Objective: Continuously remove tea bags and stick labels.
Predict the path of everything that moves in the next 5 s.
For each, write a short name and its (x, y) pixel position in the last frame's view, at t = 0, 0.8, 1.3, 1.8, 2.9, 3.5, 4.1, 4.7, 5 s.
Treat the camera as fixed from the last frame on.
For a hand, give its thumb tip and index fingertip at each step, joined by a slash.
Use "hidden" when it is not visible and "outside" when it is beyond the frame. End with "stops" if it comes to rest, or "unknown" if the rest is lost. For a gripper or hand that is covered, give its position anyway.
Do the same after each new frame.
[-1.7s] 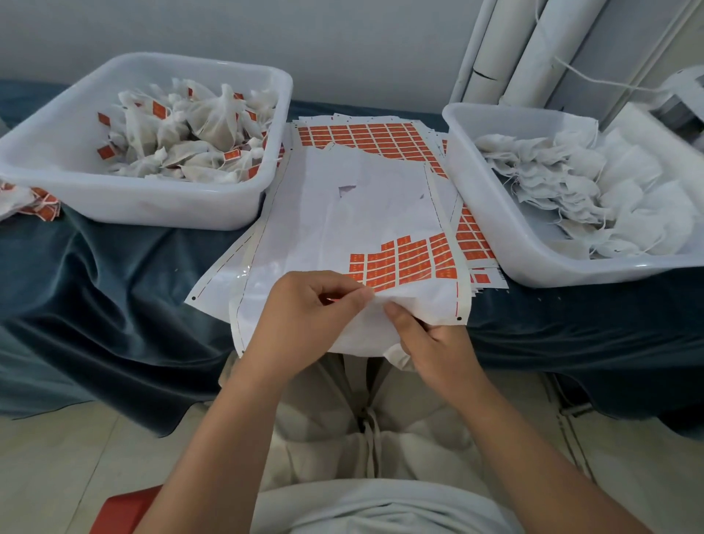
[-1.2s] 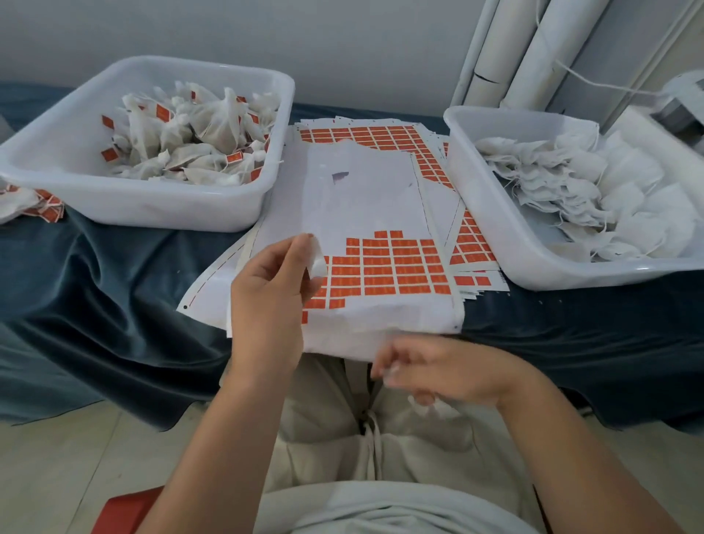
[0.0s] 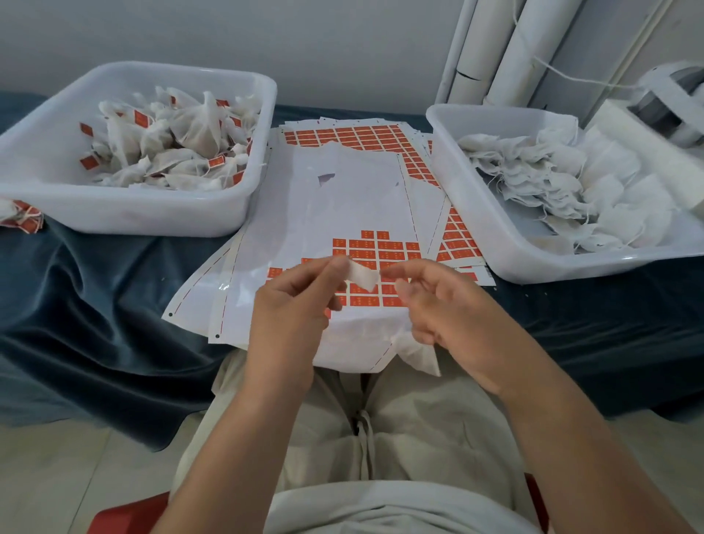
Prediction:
white tea bag: (417, 352) (376, 362) (377, 347) (352, 356) (344, 353) (262, 255) (186, 170) stops
small orange label: (362, 275) (387, 296) (390, 305) (381, 293) (380, 298) (275, 176) (175, 154) stops
left hand: (338, 259)/(348, 260) (371, 277)/(384, 288) (374, 282)/(384, 300) (359, 270)/(359, 248) (371, 280)/(382, 285) (273, 167)/(276, 178) (116, 61)/(121, 60) (344, 265)/(351, 273) (355, 272)/(361, 283)
right hand: (396, 284)/(378, 277) (392, 274)/(385, 257) (399, 273)/(391, 259) (406, 265)/(398, 254) (383, 293)/(374, 328) (382, 298)/(371, 335) (393, 286)/(391, 308) (546, 241)/(541, 213) (546, 254)/(550, 233)

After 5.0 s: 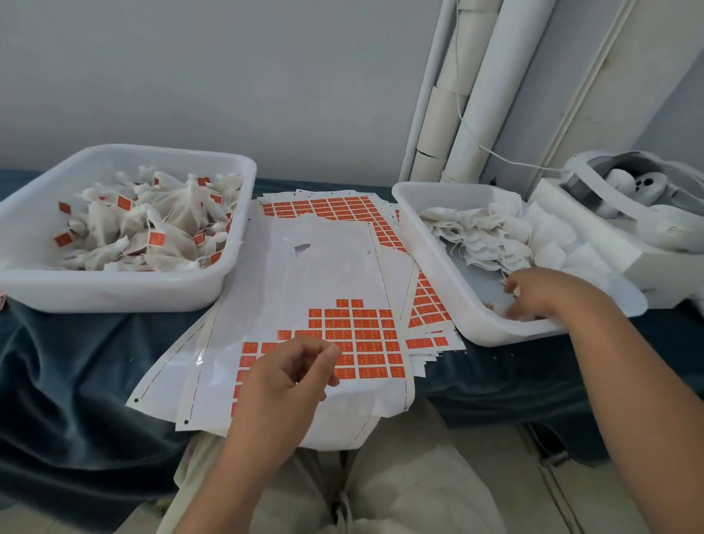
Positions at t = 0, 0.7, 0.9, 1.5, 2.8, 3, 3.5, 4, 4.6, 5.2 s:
white tea bag: (515, 310) (522, 291) (505, 269) (353, 394) (329, 381) (339, 393) (363, 421) (343, 392) (343, 368) (363, 434)
left hand: (331, 349)/(338, 360) (342, 357)/(345, 369) (344, 355)/(350, 359) (370, 368)/(355, 375) (360, 366)/(355, 379) (361, 361)/(361, 396) (378, 399)/(386, 423) (346, 351)/(374, 353) (350, 363)/(347, 404) (380, 405)/(385, 438)
right hand: (509, 317)/(510, 297) (521, 273)/(519, 275) (512, 243)/(503, 244) (383, 327)/(356, 343) (400, 344)/(408, 382) (406, 340)/(412, 375) (407, 334)/(392, 339) (362, 361)/(348, 368) (361, 376)/(360, 379) (364, 376)/(363, 382)

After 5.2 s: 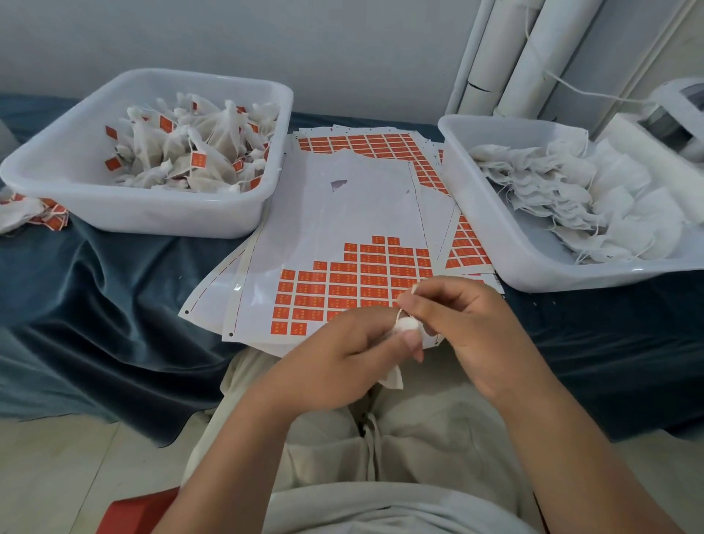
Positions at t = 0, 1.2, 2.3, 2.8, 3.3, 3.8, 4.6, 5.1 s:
white tea bag: (398, 350) (352, 354) (362, 352) (392, 346) (376, 319) (370, 314) (372, 318) (366, 314)
left hand: (416, 327)/(419, 357) (387, 295)/(388, 339) (391, 288)/(397, 330) (388, 279)/(398, 303) (405, 283)/(403, 310) (374, 276)/(398, 290) (373, 274)/(392, 276) (366, 287)/(388, 276)
right hand: (402, 299)/(400, 305) (399, 305)/(382, 325) (416, 293)/(422, 308) (409, 312)/(409, 335) (416, 298)/(418, 306) (395, 296)/(382, 297) (398, 300)/(377, 305) (410, 282)/(410, 288)

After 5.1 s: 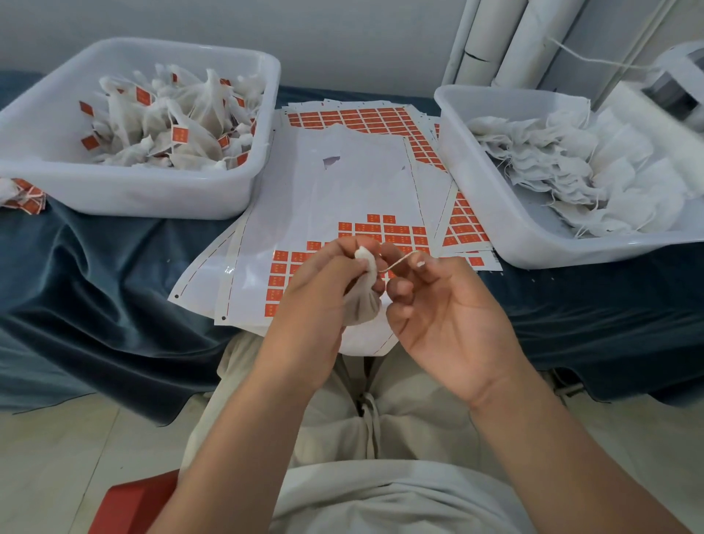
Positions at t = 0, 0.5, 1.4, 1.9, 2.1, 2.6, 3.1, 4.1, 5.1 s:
sheet of orange labels: (332, 226) (332, 226) (340, 228) (357, 227) (358, 224) (361, 228) (356, 224) (361, 227) (361, 227)
white tea bag: (362, 293) (370, 294) (355, 406) (375, 373) (378, 378) (379, 363) (382, 361) (361, 396) (402, 345)
small orange label: hidden hidden hidden hidden hidden (363, 298) (351, 289) (304, 245) (349, 241)
left hand: (361, 265)/(384, 253) (374, 258)/(380, 260) (331, 295)/(339, 291) (371, 307)/(360, 288) (366, 296)/(359, 292) (365, 297)/(360, 294) (350, 275)/(346, 284) (288, 224)/(300, 229) (324, 236)/(339, 233)
right hand: (407, 259)/(407, 264) (426, 251)/(422, 249) (355, 305)/(339, 310) (374, 293)/(364, 285) (370, 292)/(359, 295) (373, 290)/(367, 299) (378, 288)/(373, 315) (361, 303)/(350, 328) (392, 274)/(377, 307)

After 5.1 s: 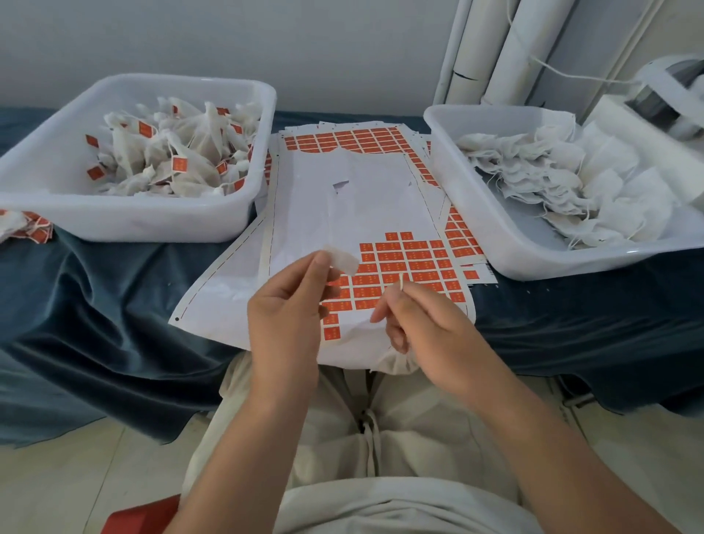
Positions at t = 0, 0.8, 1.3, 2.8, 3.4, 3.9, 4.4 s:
white tea bag: (396, 361) (383, 382) (378, 376) (395, 364) (396, 366) (382, 369) (368, 373)
small orange label: (341, 261) (393, 294) (395, 299) (392, 297) (404, 301) stops
left hand: (317, 257)/(331, 253) (377, 281)/(396, 300) (382, 290)/(393, 310) (379, 290)/(394, 306) (386, 293)/(398, 304) (387, 293)/(401, 301) (397, 293)/(388, 273)
right hand: (384, 291)/(370, 324) (393, 272)/(366, 282) (399, 274)/(399, 318) (397, 270)/(369, 264) (405, 264)/(379, 261) (409, 275)/(392, 300) (412, 263)/(388, 286)

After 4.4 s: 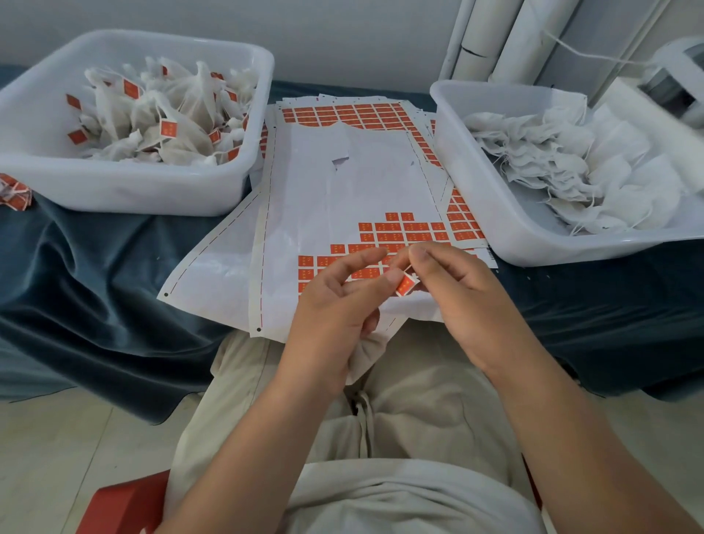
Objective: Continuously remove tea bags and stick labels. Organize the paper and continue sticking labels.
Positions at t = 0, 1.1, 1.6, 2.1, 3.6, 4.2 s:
white tea bag: (366, 355) (334, 338) (184, 104) (175, 128) stops
small orange label: (406, 285) (363, 262) (266, 200) (155, 129) stops
white tea bag: hidden hidden hidden hidden (462, 249) (380, 273)
left hand: (400, 273)/(390, 252) (359, 258)/(368, 266) (185, 50)/(192, 63) (145, 34)/(131, 32) (395, 253)/(372, 220) (388, 264)/(404, 268)
right hand: (415, 243)/(389, 266) (401, 263)/(382, 295) (408, 262)/(378, 304) (428, 242)/(421, 261) (464, 220)/(457, 220) (434, 224)/(424, 226)

